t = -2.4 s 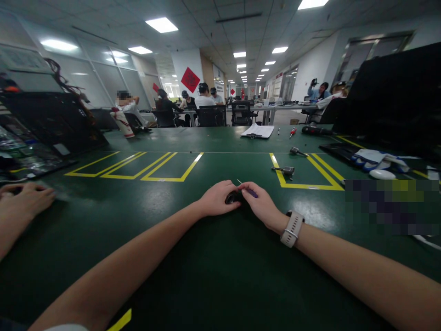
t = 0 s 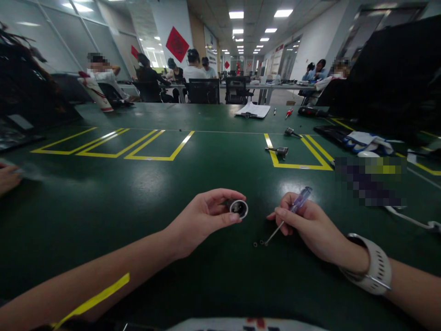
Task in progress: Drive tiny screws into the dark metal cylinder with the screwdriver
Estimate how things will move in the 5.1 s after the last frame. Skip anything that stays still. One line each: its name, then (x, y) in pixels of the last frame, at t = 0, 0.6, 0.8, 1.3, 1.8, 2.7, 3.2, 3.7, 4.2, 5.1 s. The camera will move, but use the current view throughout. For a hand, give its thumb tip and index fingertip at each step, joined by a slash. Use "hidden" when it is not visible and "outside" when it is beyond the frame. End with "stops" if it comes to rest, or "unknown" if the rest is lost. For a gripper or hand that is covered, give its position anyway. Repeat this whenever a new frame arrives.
dark metal cylinder: (238, 209) (239, 210) (240, 214) (247, 224) (247, 225) (246, 226) (245, 225) (245, 224) (245, 223) (239, 214)
purple-handled screwdriver: (292, 210) (304, 241) (321, 279) (299, 291) (296, 296) (288, 293) (288, 293) (289, 293) (294, 292) (290, 214)
left hand: (241, 218)/(245, 199) (242, 220)/(246, 198) (245, 224)/(248, 201) (252, 233)/(255, 214) (251, 232)/(256, 222) (250, 231)/(257, 223) (249, 231)/(256, 222) (250, 228)/(256, 220) (249, 226)/(256, 218) (246, 217)/(249, 205)
right hand: (277, 210)/(280, 213) (279, 239)/(282, 244) (281, 260)/(290, 280) (272, 258)/(277, 272) (270, 262)/(275, 276) (267, 266)/(271, 279) (267, 265)/(273, 280) (269, 261)/(271, 274) (270, 259)/(272, 273) (272, 214)/(278, 220)

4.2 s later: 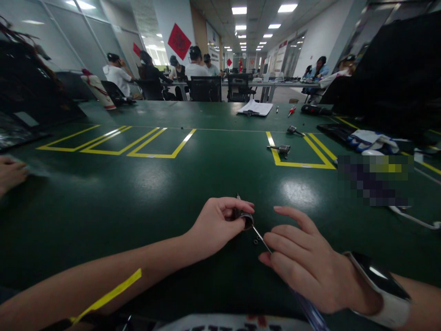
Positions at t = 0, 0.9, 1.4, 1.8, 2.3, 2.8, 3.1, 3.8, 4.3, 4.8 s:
dark metal cylinder: (245, 220) (240, 211) (243, 208) (248, 212) (249, 221) (247, 223) (247, 224) (243, 221) (242, 214) (244, 206)
purple-handled screwdriver: (293, 289) (291, 212) (295, 209) (314, 232) (308, 276) (306, 290) (305, 292) (321, 253) (288, 216) (298, 211)
tiny dark screw: hidden (258, 237) (257, 228) (251, 213) hidden hidden hidden hidden hidden hidden
left hand: (249, 223)/(256, 215) (247, 214)/(249, 202) (244, 216)/(244, 196) (252, 217)/(253, 201) (254, 224)/(257, 210) (253, 224)/(258, 210) (252, 225)/(258, 211) (248, 222)/(255, 211) (249, 215)/(254, 204) (244, 209)/(249, 194)
right hand: (269, 255)/(271, 269) (272, 211)/(278, 217) (279, 206)/(282, 211) (286, 228)/(287, 228) (273, 251)/(276, 260) (274, 258)/(276, 268) (273, 257)/(273, 270) (283, 241)/(284, 247) (267, 217)/(273, 224) (281, 210)/(284, 213)

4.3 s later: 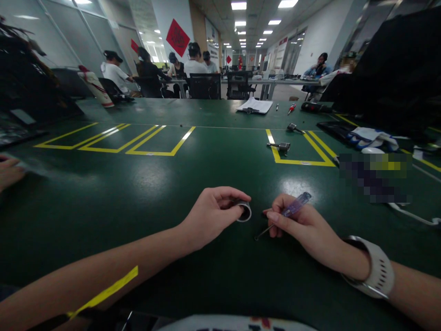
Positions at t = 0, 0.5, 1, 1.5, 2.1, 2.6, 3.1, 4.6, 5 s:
dark metal cylinder: (242, 211) (244, 203) (252, 211) (253, 219) (253, 221) (245, 206) (227, 162) (222, 162) (221, 162)
purple-handled screwdriver: (289, 212) (299, 208) (317, 248) (309, 274) (307, 292) (318, 271) (270, 165) (250, 169) (250, 169)
tiny dark screw: (256, 238) (258, 231) (255, 216) hidden hidden hidden hidden hidden hidden
left hand: (249, 212)/(254, 200) (244, 206)/(249, 191) (252, 219)/(249, 201) (254, 224)/(259, 208) (254, 223)/(260, 212) (248, 210)/(253, 194) (231, 170)/(232, 158) (233, 166)/(226, 167) (232, 167)/(227, 167)
right hand: (267, 214)/(273, 221) (281, 206)/(284, 210) (283, 239)/(284, 243) (273, 251)/(276, 260) (274, 257)/(274, 270) (277, 252)/(281, 262) (255, 167)/(257, 165) (243, 166)/(233, 168) (241, 167)/(232, 167)

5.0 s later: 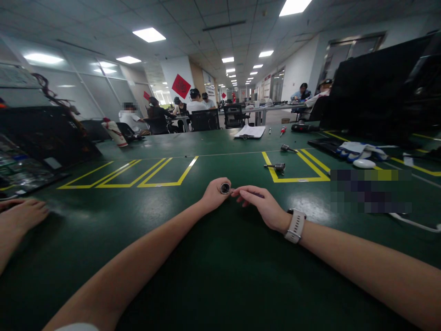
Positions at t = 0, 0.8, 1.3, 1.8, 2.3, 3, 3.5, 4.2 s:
right hand: (240, 192)/(233, 192) (240, 191)/(232, 190) (242, 189)/(234, 190) (245, 189)/(238, 190) (245, 188)/(239, 191) (247, 189)/(241, 195) (250, 186)/(247, 196) (246, 188)/(241, 194)

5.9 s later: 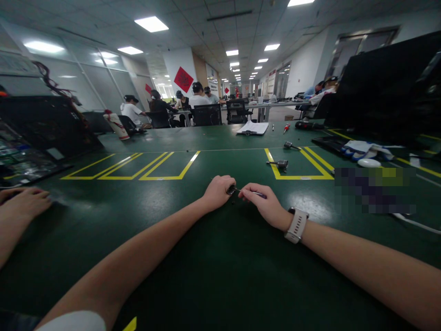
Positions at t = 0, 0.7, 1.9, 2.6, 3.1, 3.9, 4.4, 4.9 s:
right hand: (243, 191)/(240, 199) (245, 191)/(242, 199) (248, 186)/(243, 192) (253, 184)/(249, 192) (248, 189)/(247, 198) (241, 192)/(235, 193) (244, 190)/(241, 199) (249, 186)/(245, 193)

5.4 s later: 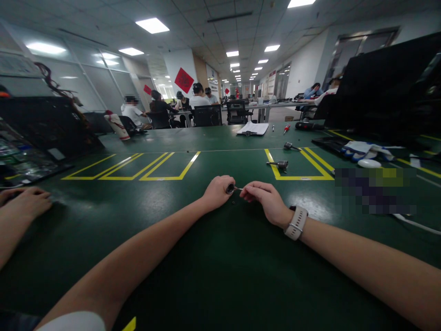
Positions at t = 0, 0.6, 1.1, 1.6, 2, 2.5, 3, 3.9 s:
dark metal cylinder: (230, 188) (230, 188) (229, 185) (207, 170) (208, 169) (191, 164) (215, 174) (230, 191)
purple-handled screwdriver: (250, 191) (249, 190) (251, 189) (243, 191) (221, 184) (210, 175) (257, 233) (274, 202)
left hand: (234, 189)/(232, 190) (233, 188)/(232, 190) (231, 185)/(230, 188) (213, 167)/(211, 168) (206, 164)/(210, 168) (188, 160)/(191, 163) (216, 168)/(218, 173) (233, 197)/(236, 185)
right hand: (247, 188)/(243, 195) (247, 186)/(244, 193) (251, 183)/(249, 191) (236, 192)/(235, 189) (216, 188)/(216, 184) (206, 182)/(206, 180) (261, 242)/(248, 246) (271, 194)/(269, 206)

